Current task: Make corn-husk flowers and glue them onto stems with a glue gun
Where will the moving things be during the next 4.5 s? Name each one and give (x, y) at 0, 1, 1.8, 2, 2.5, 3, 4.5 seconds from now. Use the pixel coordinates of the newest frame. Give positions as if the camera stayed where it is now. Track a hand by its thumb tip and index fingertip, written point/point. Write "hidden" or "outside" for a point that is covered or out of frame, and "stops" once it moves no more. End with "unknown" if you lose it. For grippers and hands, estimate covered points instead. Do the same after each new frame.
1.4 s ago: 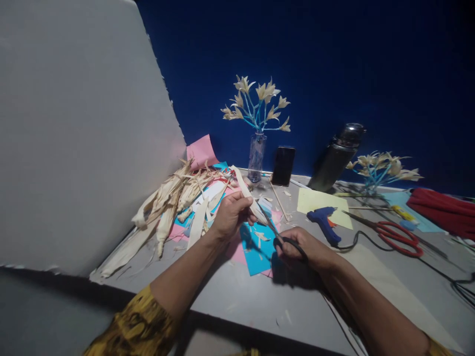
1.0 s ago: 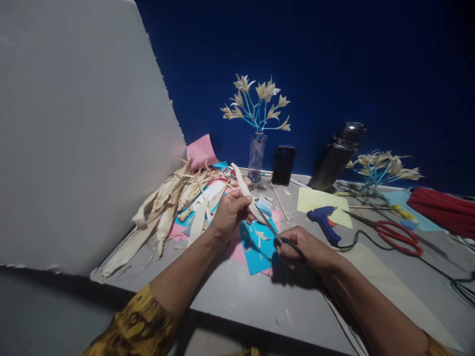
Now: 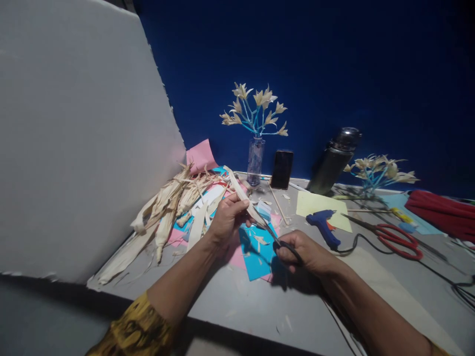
black-handled scissors: (276, 240) (276, 238) (287, 218) (292, 218) (295, 217) (280, 230) (276, 234)
long corn husk strip: (243, 198) (244, 198) (252, 206) (262, 215) (266, 219) (245, 199) (257, 212)
left hand: (252, 202)/(250, 204) (255, 202)/(252, 206) (262, 212)/(257, 214) (272, 226)/(269, 225) (276, 229)/(276, 229) (254, 203)/(250, 209) (265, 215)/(260, 219)
right hand: (274, 256)/(290, 266) (276, 257)/(289, 265) (281, 225)/(278, 237) (277, 234)/(278, 229) (278, 233)/(282, 230) (270, 242)/(279, 245) (268, 243)/(283, 250)

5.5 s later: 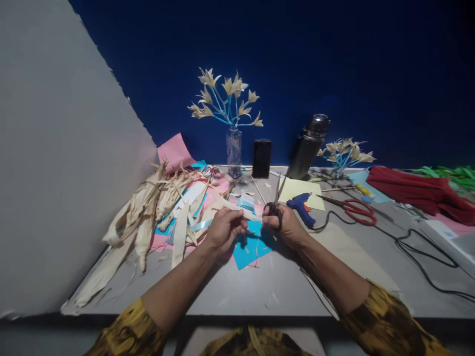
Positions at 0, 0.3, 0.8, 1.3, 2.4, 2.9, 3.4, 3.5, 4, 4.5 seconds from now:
black-handled scissors: (275, 204) (278, 201) (269, 209) (262, 224) (260, 227) (263, 228) (272, 206) (273, 206) (287, 199) (283, 202)
long corn husk strip: (236, 208) (235, 207) (232, 206) (226, 201) (224, 200) (225, 200) (235, 207) (239, 209) (234, 207) (246, 214)
left hand: (246, 212)/(243, 218) (242, 209)/(238, 213) (247, 210)/(245, 215) (239, 206)/(236, 211) (240, 206)/(239, 209) (240, 205)/(237, 208) (248, 210)/(245, 215) (254, 214)/(250, 218) (244, 208)/(239, 211) (251, 214)/(250, 213)
right hand: (263, 220)/(266, 214) (266, 212)/(266, 209) (261, 218)/(263, 223) (267, 235)/(267, 245) (262, 240)/(274, 249) (261, 243)/(276, 249) (259, 227)/(260, 215) (259, 226)/(262, 216) (271, 209)/(273, 203) (268, 210)/(271, 208)

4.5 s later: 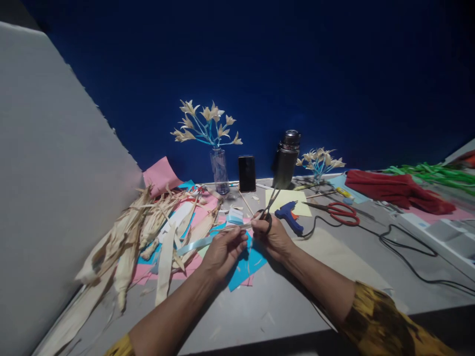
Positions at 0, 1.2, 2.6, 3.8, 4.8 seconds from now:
black-handled scissors: (267, 212) (254, 232) (252, 225) (241, 243) (242, 245)
long corn husk strip: (233, 228) hidden (201, 304) stops
small corn husk petal: hidden (233, 225) (229, 225) (222, 223) (222, 223)
left hand: (239, 228)/(238, 228) (235, 228)/(231, 231) (233, 224)/(227, 227) (226, 220)/(223, 227) (229, 223)/(224, 230)
right hand: (253, 222)/(257, 220) (250, 249)/(259, 248) (242, 241)/(247, 237) (233, 255)/(249, 262) (238, 259)/(254, 269)

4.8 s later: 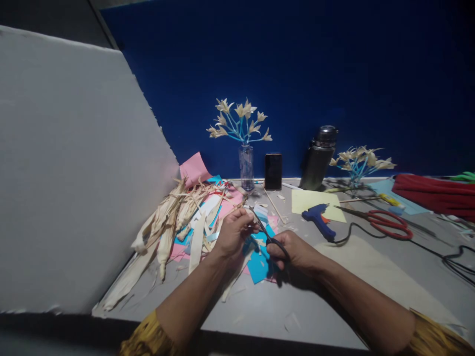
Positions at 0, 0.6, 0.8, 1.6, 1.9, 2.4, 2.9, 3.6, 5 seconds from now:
black-handled scissors: (269, 238) (282, 220) (288, 218) (265, 233) (265, 235) (281, 221) (288, 218) (272, 232) (270, 240)
small corn husk petal: (250, 215) (261, 224) (269, 228) (260, 227) (260, 227) (263, 228) (270, 233) (261, 224) (250, 218)
left hand: (257, 216)/(251, 222) (263, 223)/(257, 224) (271, 230)/(266, 231) (260, 219)/(254, 223) (263, 220)/(257, 224) (265, 226)/(259, 229) (270, 238)/(265, 239) (258, 222)/(255, 224) (256, 222)/(254, 226)
right hand: (264, 251)/(280, 265) (267, 235)/(270, 232) (270, 231)/(276, 226) (259, 244)/(264, 254) (257, 244)/(264, 253) (266, 231)/(273, 239) (274, 235)/(277, 229) (268, 244)/(274, 255) (266, 255)/(282, 266)

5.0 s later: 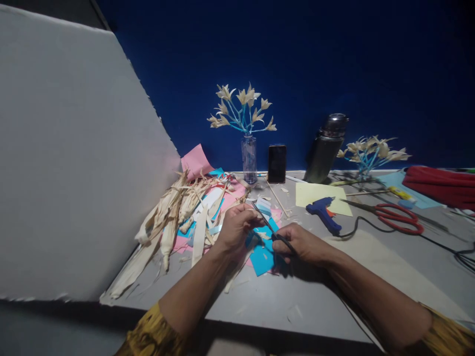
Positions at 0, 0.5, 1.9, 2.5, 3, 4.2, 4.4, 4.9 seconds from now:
black-handled scissors: (273, 233) (273, 233) (296, 209) (293, 212) (290, 215) (289, 214) (308, 200) (327, 189)
small corn husk petal: (252, 211) (252, 210) (273, 217) (274, 226) (278, 233) (274, 222) (268, 212) (283, 192)
left hand: (259, 215)/(257, 219) (258, 215)/(257, 218) (272, 217)/(271, 222) (272, 228)/(268, 230) (278, 231)/(266, 235) (278, 221)/(271, 225) (277, 213)/(268, 217) (290, 201)/(283, 196)
right hand: (270, 248)/(285, 259) (269, 249)/(280, 260) (276, 221)/(280, 218) (274, 232)/(279, 225) (277, 238)/(279, 229) (277, 224)/(281, 220) (290, 206)/(293, 205) (310, 189)/(312, 191)

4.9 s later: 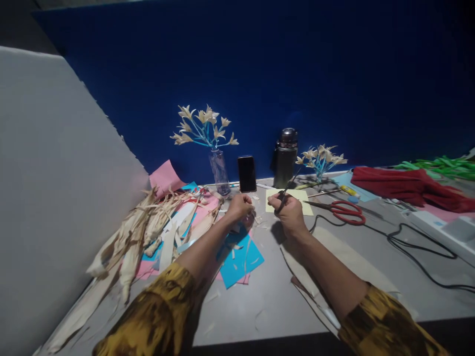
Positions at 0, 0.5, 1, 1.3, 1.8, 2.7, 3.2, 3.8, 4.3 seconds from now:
black-handled scissors: (283, 196) (284, 195) (285, 195) (280, 197) (276, 200) (257, 221) (260, 212) (266, 209) (264, 210)
light blue ribbon roll: (233, 218) (233, 218) (233, 218) (233, 218) (233, 218) (225, 215) (226, 210) (220, 215) (223, 219)
left hand: (258, 209)/(252, 205) (255, 202)/(253, 201) (225, 218)/(220, 223) (220, 234)/(215, 239) (225, 256)/(220, 255) (229, 224)/(231, 225) (236, 220)/(238, 222) (226, 215)/(224, 217) (233, 245)/(233, 250)
right hand: (268, 197)/(273, 199) (270, 196)/(275, 198) (270, 196)/(275, 198) (265, 200)/(270, 203) (262, 203)/(267, 206) (255, 232)/(255, 230) (255, 226)/(256, 222) (255, 217)/(260, 216) (253, 220)/(258, 218)

